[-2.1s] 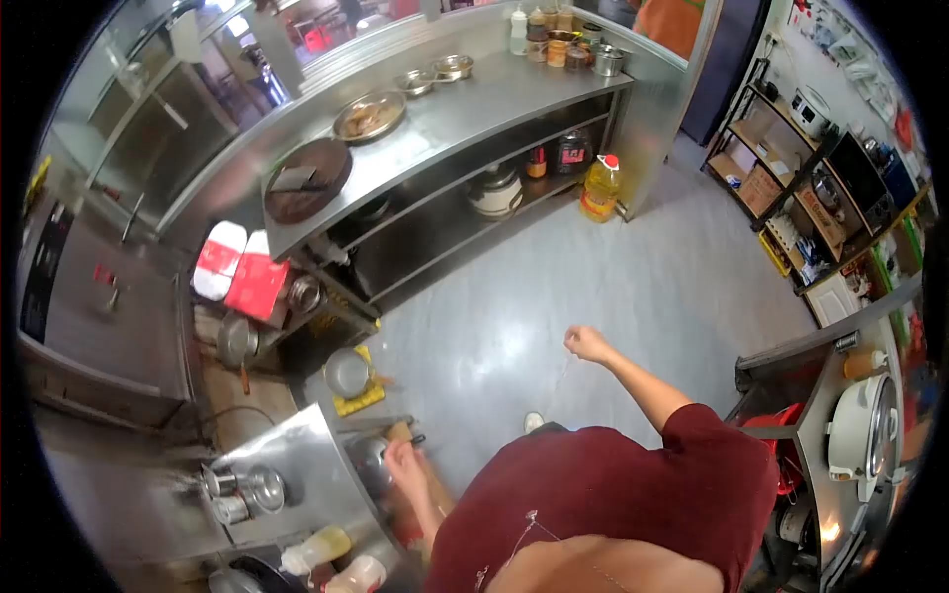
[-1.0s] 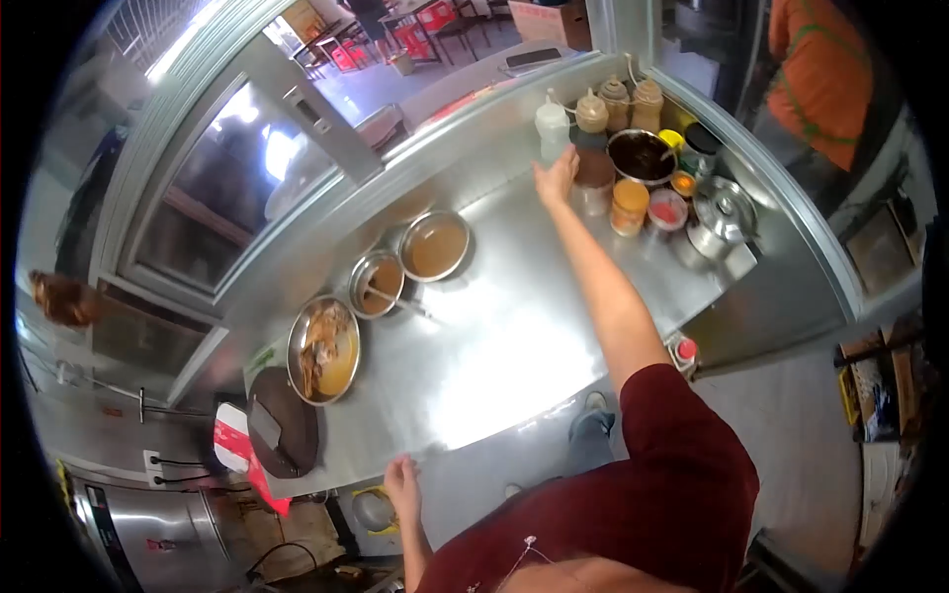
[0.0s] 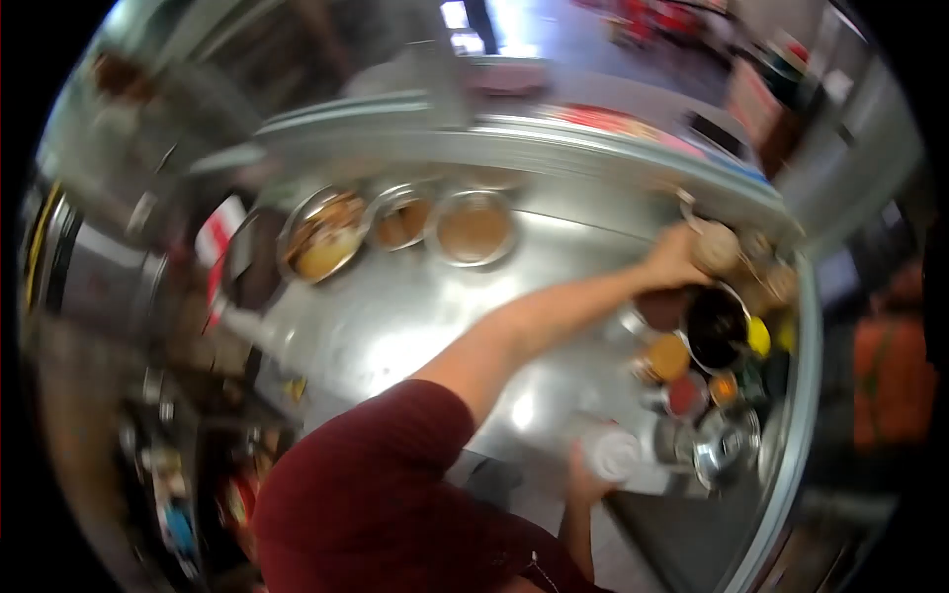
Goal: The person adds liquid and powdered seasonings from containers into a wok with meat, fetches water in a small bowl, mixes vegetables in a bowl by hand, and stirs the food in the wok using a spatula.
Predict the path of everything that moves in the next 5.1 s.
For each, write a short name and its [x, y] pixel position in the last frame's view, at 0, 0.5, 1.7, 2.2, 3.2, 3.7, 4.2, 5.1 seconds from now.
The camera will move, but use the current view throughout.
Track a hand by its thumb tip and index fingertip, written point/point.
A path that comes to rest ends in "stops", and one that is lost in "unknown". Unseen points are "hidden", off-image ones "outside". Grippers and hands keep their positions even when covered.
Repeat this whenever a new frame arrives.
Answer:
white translucent squeeze bottle: [608, 454] [383, 438] [95, 466] [106, 479] [111, 453] [161, 448] stops
dark sauce squeeze bottle with tan cap: [706, 249] [147, 396] [156, 509] [155, 507] [155, 507] [155, 507] [150, 506] [108, 481]
left hand: [710, 276]/[708, 229] [162, 398]/[136, 381] [158, 506]/[156, 508] [186, 583]/[189, 582] [159, 535]/[162, 533] [165, 530]/[167, 528] [177, 565]/[180, 563] [185, 585]/[186, 584]
right hand: [571, 443]/[612, 430] [375, 430]/[390, 405] [98, 472]/[92, 472] [110, 491]/[110, 489] [99, 451]/[91, 441] [160, 459]/[160, 448] [154, 513]/[148, 501] [117, 493]/[117, 492]

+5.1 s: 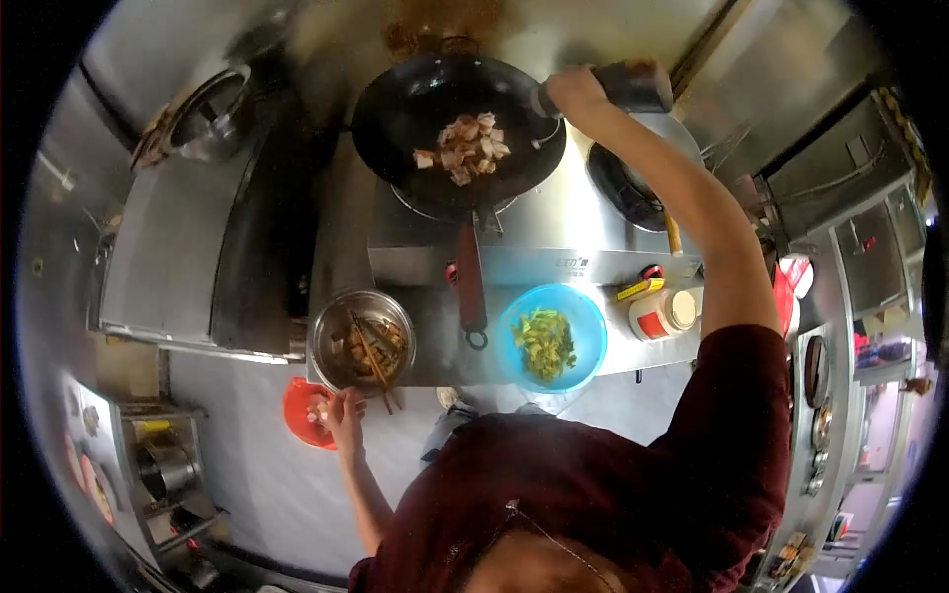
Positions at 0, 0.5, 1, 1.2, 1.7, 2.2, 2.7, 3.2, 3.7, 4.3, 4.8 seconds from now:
dark sauce squeeze bottle with tan cap: [611, 89] [637, 124] [814, 290] [814, 332] [751, 309] [743, 304] stops
small metal seasoning spoon: [721, 202] [721, 202] [721, 202] [721, 202] [721, 202] [721, 202] [721, 202] [721, 202] [699, 181] [725, 95] [719, 149]
left hand: [349, 394]/[354, 391] [377, 370]/[382, 367] [527, 349]/[522, 343] [603, 353]/[596, 347] [648, 354]/[641, 350] [635, 336]/[628, 336] [643, 353]/[632, 356] [654, 349]/[644, 351] [651, 347]/[642, 347] [627, 350]/[619, 350] [555, 381]/[549, 379]
right hand: [562, 106]/[561, 104] [613, 126]/[614, 102] [846, 271]/[863, 253] [818, 315]/[829, 309] [749, 318]/[764, 306] [780, 231]/[778, 231] [704, 193]/[702, 193] [699, 185]/[696, 181] [704, 185]/[698, 179] [735, 101]/[731, 106] [675, 64]/[668, 68]

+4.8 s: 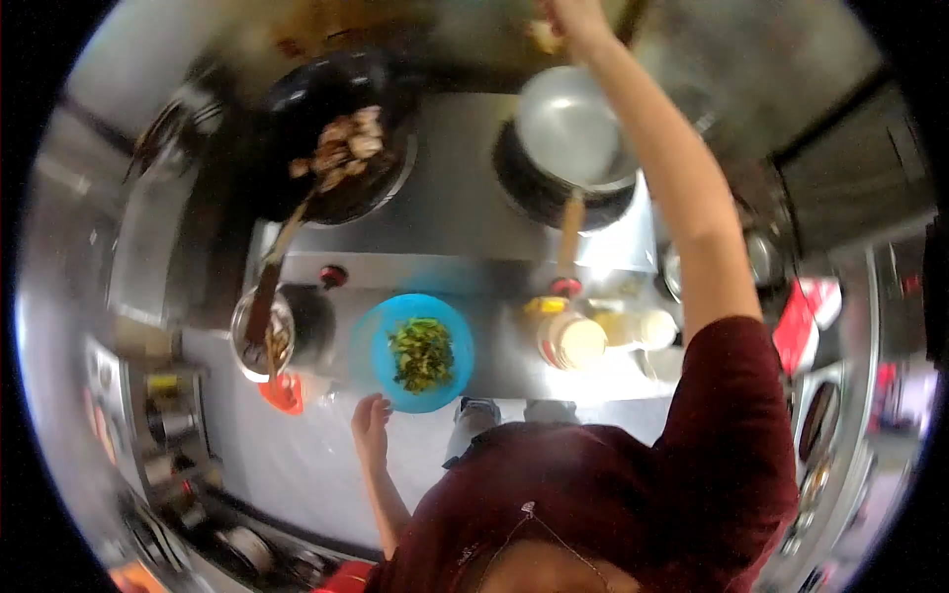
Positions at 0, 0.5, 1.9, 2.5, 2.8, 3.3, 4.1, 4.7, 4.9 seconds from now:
small metal seasoning spoon: [685, 118] [700, 166] [712, 192] [713, 86] outside [603, 94] [713, 204] hidden hidden
small shallow steel bowl: [675, 271] [675, 271] [675, 271] [675, 271] [675, 271] [675, 271] [683, 274] [796, 324] [837, 338]
left hand: [375, 403]/[379, 398] [445, 384]/[444, 382] [492, 391]/[487, 387] [460, 392]/[459, 387] [370, 428]/[373, 421] [341, 401]/[345, 394] [456, 397]/[451, 388] [716, 287]/[711, 276] [874, 305]/[870, 294]
right hand: outside/[543, 3] [704, 166]/[709, 171] [724, 189]/[722, 194] [741, 97]/[736, 101] outside [662, 13]/[660, 21] [709, 266]/[710, 272] [806, 339]/[801, 340] [842, 355]/[837, 355]

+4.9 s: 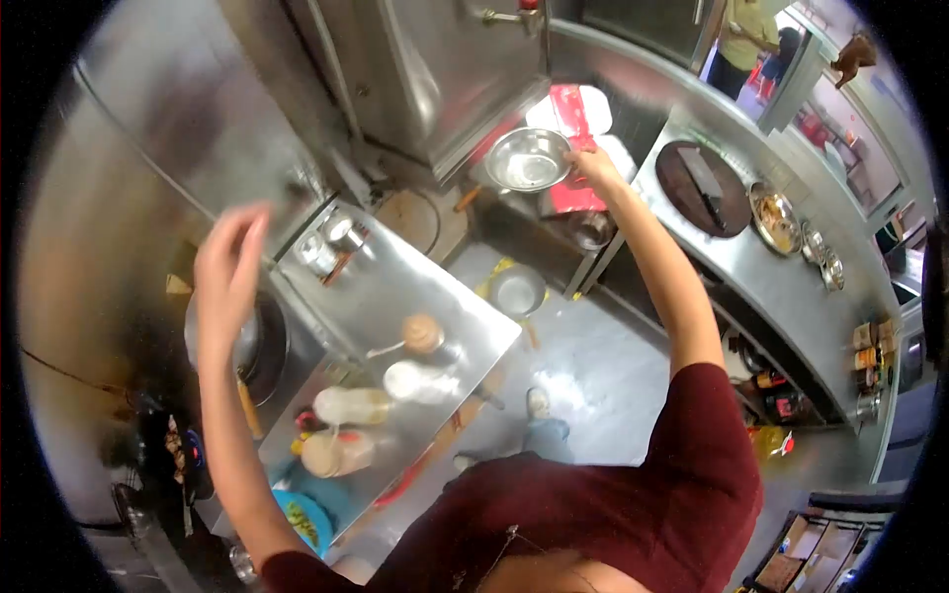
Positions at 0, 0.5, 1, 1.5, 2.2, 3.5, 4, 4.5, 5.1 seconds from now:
small shallow steel bowl: [528, 159] [548, 91] [533, 83] [548, 82] [542, 94] [533, 106] hidden hidden [405, 293]
red tap handle: [529, 4] [529, 4] outside [545, 10] [539, 10] [530, 11] outside outside hidden
left hand: [259, 224]/[264, 215] [572, 37]/[567, 22] outside [559, 13]/[553, 11] stops
right hand: [566, 154]/[566, 161] [575, 94]/[569, 100] [562, 84]/[557, 93] [570, 82]/[571, 91] [567, 97]/[570, 104] [560, 110]/[560, 115] unknown

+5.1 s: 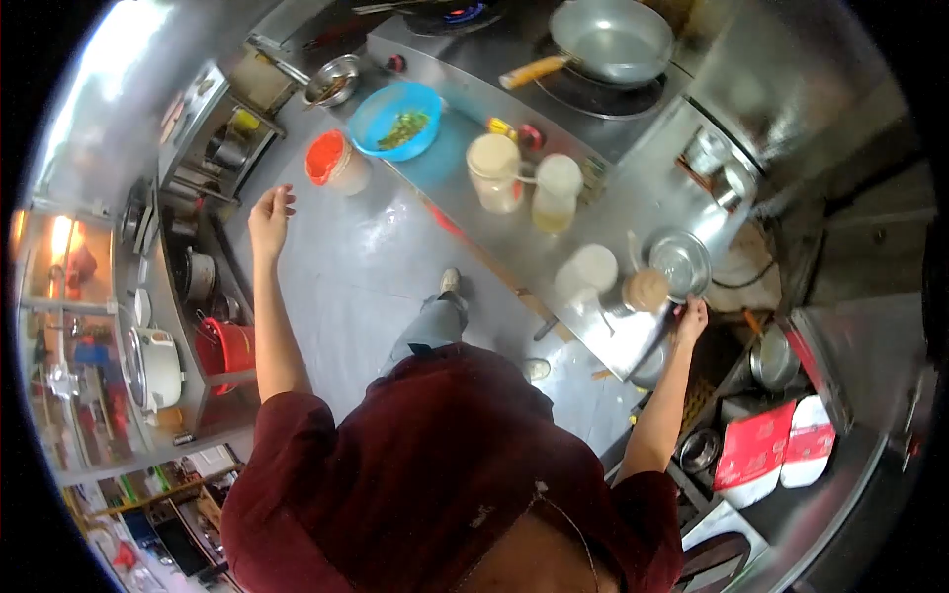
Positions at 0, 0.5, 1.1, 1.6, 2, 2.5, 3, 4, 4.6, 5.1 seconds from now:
yellow and red spice box: [501, 129] [501, 129] [501, 129] [501, 129] [489, 125] [423, 78] [416, 42] outside stops
left hand: [282, 187]/[291, 187] [302, 105]/[307, 110] [376, 64]/[385, 77] [409, 85]/[419, 82] [464, 109]/[473, 104] [339, 58]/[343, 52] [355, 27]/[361, 21] outside outside outside
right hand: [691, 295]/[691, 305] [758, 343]/[757, 339] [468, 64]/[481, 58] [414, 163]/[423, 168] [423, 169]/[442, 170] [394, 68]/[406, 46] [400, 45]/[402, 19] outside outside outside

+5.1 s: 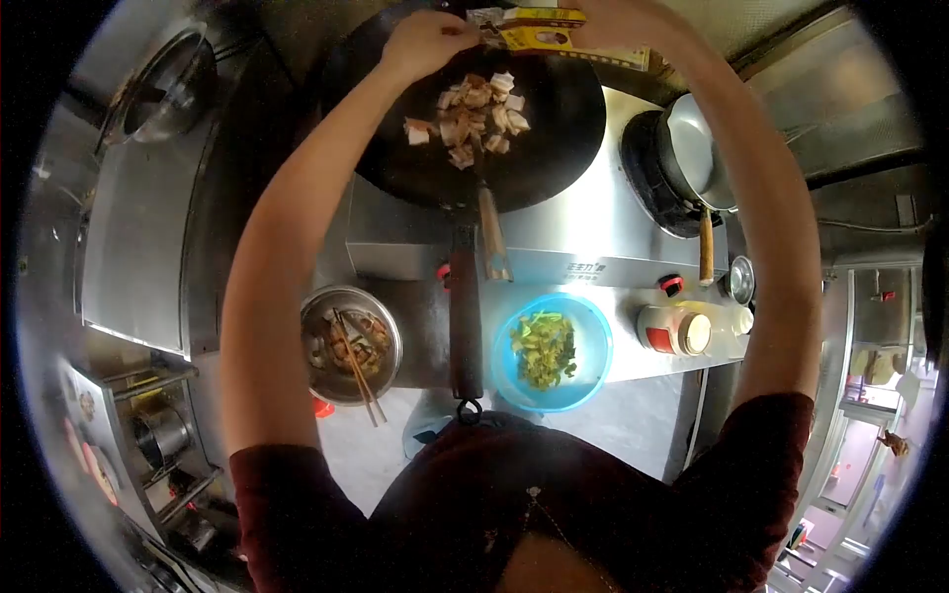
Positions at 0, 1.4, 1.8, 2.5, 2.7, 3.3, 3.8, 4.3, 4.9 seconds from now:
yellow and red spice box: [571, 36] [677, 185] [652, 321] [666, 299] [666, 299] [666, 299] hidden hidden hidden
plastic jar with beige lid and red label: [673, 329] [673, 329] [673, 329] [676, 338] [679, 340] [692, 396] [721, 529] [744, 533] [741, 551]
left hand: [481, 45]/[467, 33] [753, 194]/[754, 165] [666, 336]/[675, 316] [707, 368]/[723, 352] [709, 379]/[724, 360] [729, 425]/[726, 419] [769, 552]/[762, 547] [770, 546]/[770, 547] [761, 566]/[763, 565]
right hand: [590, 31]/[590, 24] [706, 229]/[706, 199] [698, 378]/[716, 362] [687, 357]/[715, 350] [682, 365]/[712, 357] [694, 433]/[716, 420] [720, 559]/[734, 524] [745, 561]/[754, 538] [738, 570]/[746, 554]

